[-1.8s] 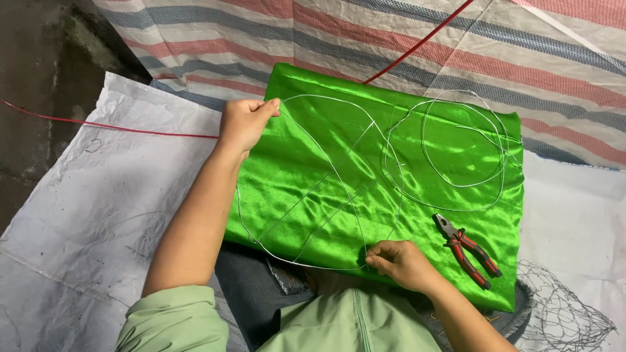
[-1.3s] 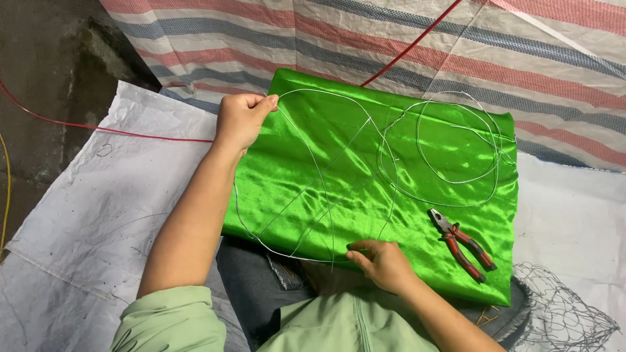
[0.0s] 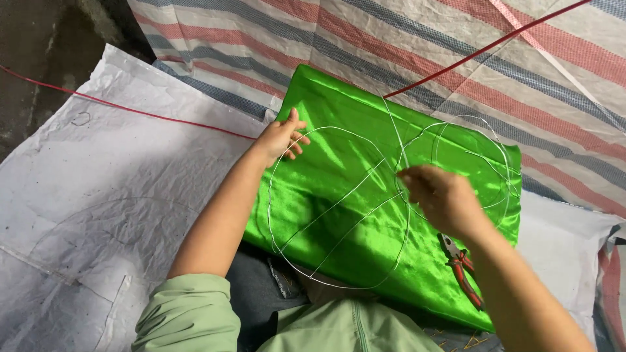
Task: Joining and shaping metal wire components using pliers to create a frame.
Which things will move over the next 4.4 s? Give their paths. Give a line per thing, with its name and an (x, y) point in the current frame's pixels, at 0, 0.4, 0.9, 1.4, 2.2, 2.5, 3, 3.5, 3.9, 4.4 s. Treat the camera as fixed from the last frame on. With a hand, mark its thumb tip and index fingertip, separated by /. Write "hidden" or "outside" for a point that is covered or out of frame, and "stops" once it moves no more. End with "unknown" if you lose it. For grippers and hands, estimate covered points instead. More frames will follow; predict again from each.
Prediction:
round wire frame with crossbars: (338, 207) (339, 210) (339, 210) (337, 215) (337, 232) (338, 230) (343, 221) (345, 219) stops
straight piece of wire: (404, 161) (316, 173) (312, 178) (333, 167) (325, 176) (328, 190) (314, 197) (299, 208) (309, 213) (310, 219)
red and black pliers: (460, 266) (460, 266) (460, 266) (460, 266) (460, 266) (460, 266) (460, 266) (460, 266) (460, 267) (487, 263)
left hand: (293, 106)/(304, 126) (241, 185)/(240, 182) (268, 228)/(259, 220) (353, 164)/(355, 147) (369, 173)/(369, 166) (377, 174)/(375, 166) (381, 154)/(379, 154) (376, 154)/(372, 153) (375, 154)/(367, 151) (379, 159)/(369, 156)
right hand: (407, 182)/(402, 177) (350, 151)/(347, 160) (346, 154)/(346, 146) (402, 161)/(399, 153) (420, 186)/(428, 170) (398, 161)/(397, 165) (391, 153)/(388, 160) (445, 175)/(452, 161) (444, 287)/(471, 265) (473, 279)/(470, 270)

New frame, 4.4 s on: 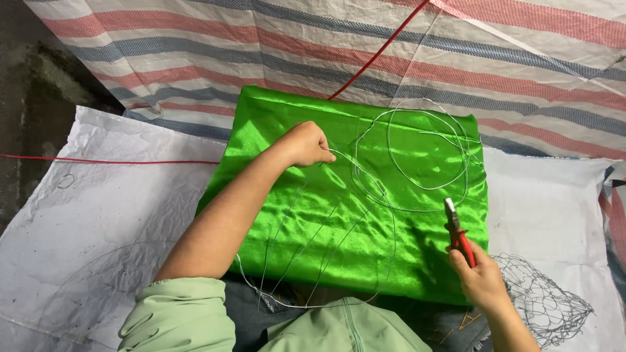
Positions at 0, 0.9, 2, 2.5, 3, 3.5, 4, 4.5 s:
round wire frame with crossbars: (316, 227) (321, 233) (322, 237) (321, 239) stops
straight piece of wire: (277, 233) (281, 223) (290, 212) (290, 214) stops
red and black pliers: (459, 237) (386, 168) (397, 155) (395, 153) (391, 154) stops
left hand: (329, 160)/(320, 160) (335, 166)/(333, 171) (339, 179)/(337, 178) (339, 182)/(336, 180) (338, 182)/(336, 180) (339, 185)/(336, 183) stops
right hand: (453, 255)/(452, 246) (408, 172)/(396, 142) (425, 140)/(403, 127) (418, 134)/(403, 122) (412, 134)/(397, 119) (421, 125)/(398, 111) (411, 127)/(392, 117) (402, 128)/(393, 119)

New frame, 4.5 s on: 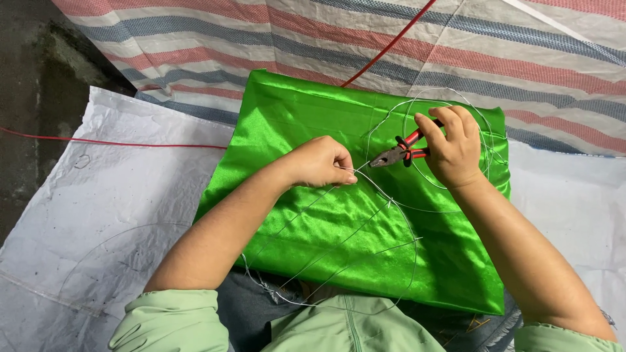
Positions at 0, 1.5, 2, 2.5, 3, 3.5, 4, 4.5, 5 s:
round wire frame with crossbars: (330, 240) (332, 244) (335, 246) (330, 243) (332, 244) (331, 248) stops
straight piece of wire: (300, 213) (292, 225) (283, 222) (294, 235) (310, 238) (319, 237) (323, 250) (321, 247) (334, 246)
red and black pliers: (409, 149) (399, 197) (394, 206) (433, 197) (425, 254) (397, 231) (402, 224) (409, 215) (407, 216)
left hand: (349, 182)/(347, 181) (350, 189)/(349, 186) (351, 190)/(347, 188) (350, 187)/(340, 186) (353, 198)/(351, 177) (354, 197)/(358, 178) (362, 200)/(361, 186) (363, 195)/(358, 186) (361, 187)/(359, 183)
right hand: (423, 122)/(414, 112) (408, 213)/(404, 215) (400, 206)/(402, 228) (449, 208)/(448, 214) (428, 285)/(413, 280) (392, 256)/(393, 233) (407, 245)/(405, 255) (412, 231)/(403, 236) (410, 233)/(401, 243)

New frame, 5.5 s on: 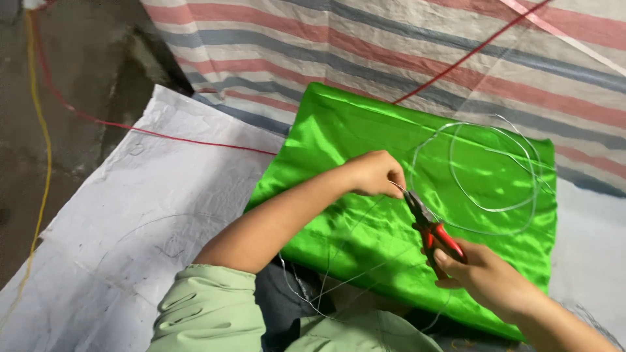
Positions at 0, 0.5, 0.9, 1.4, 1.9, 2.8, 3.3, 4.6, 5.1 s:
round wire frame with crossbars: (364, 256) (362, 257) (364, 258) (364, 259) (367, 261) (366, 260) (352, 259) (344, 262) (345, 263)
straight piece of wire: (338, 249) (325, 242) (329, 252) (338, 256) (338, 262) (365, 265) (346, 262) (334, 263) (333, 264)
red and black pliers: (433, 231) (427, 223) (422, 223) (418, 222) (420, 224) (425, 225) (422, 225) (418, 230) (419, 230)
left hand: (397, 197)/(398, 192) (384, 199)/(389, 189) (384, 209)/(389, 183) (379, 207)/(389, 180) (385, 206)/(391, 173) (388, 208)/(389, 181) (390, 215)/(384, 205) (374, 215)/(376, 220) (381, 218)/(378, 224)
right hand: (438, 255)/(427, 261) (428, 246)/(426, 242) (427, 249)/(430, 245) (424, 250)/(428, 237) (424, 253)/(429, 250) (428, 248)/(431, 241) (427, 241)/(432, 250) (419, 247)/(431, 260) (418, 246)/(428, 253)

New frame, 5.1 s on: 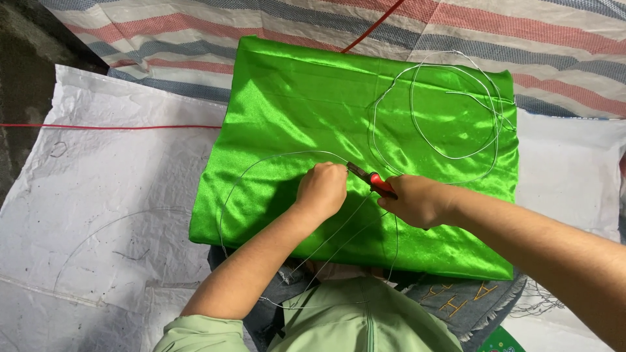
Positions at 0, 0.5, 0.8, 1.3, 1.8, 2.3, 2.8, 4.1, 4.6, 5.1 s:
right hand: (382, 201)/(391, 205) (382, 196)/(389, 188) (389, 206)/(393, 202) (378, 209)/(389, 207) (378, 203)/(383, 199) (389, 215)/(392, 212) (385, 212)/(385, 211) (387, 210)/(383, 207) stops

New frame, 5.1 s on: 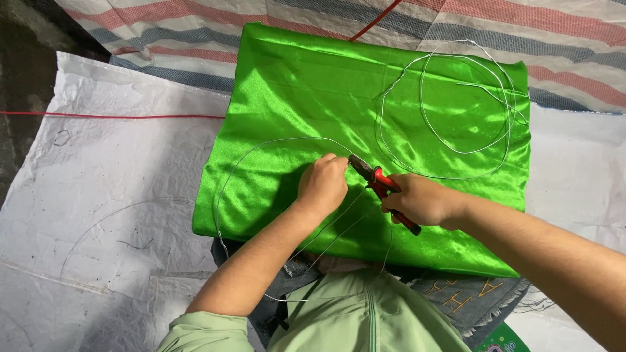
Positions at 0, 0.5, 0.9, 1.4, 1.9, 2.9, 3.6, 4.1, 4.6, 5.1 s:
round wire frame with crossbars: (305, 219) (303, 221) (298, 223) (299, 220) (297, 208) (297, 209) (288, 198) (282, 131) (315, 158) (312, 163)
straight piece of wire: hidden (291, 214) (281, 207) (273, 213) (281, 191) (280, 180) (277, 173) (271, 121) (296, 146) (293, 153)
red and black pliers: (384, 185) (417, 202) (468, 192) (458, 195) (447, 199) stops
left hand: (339, 167)/(343, 165) (339, 169)/(340, 164) (334, 162)/(331, 148) (164, 245)/(155, 240) (244, 272)/(235, 242) (222, 264)/(236, 240) (230, 261)/(235, 236) (277, 225)/(267, 200) (287, 233)/(287, 214) (294, 245)/(293, 225)
right hand: (388, 203)/(383, 204) (426, 213)/(415, 219) (476, 207)/(478, 178) (422, 206)/(428, 174) (240, 246)/(251, 241) (236, 231)/(242, 225) (232, 240)/(226, 230) (274, 230)/(275, 200) (290, 141)/(284, 139) (298, 120)/(295, 122)

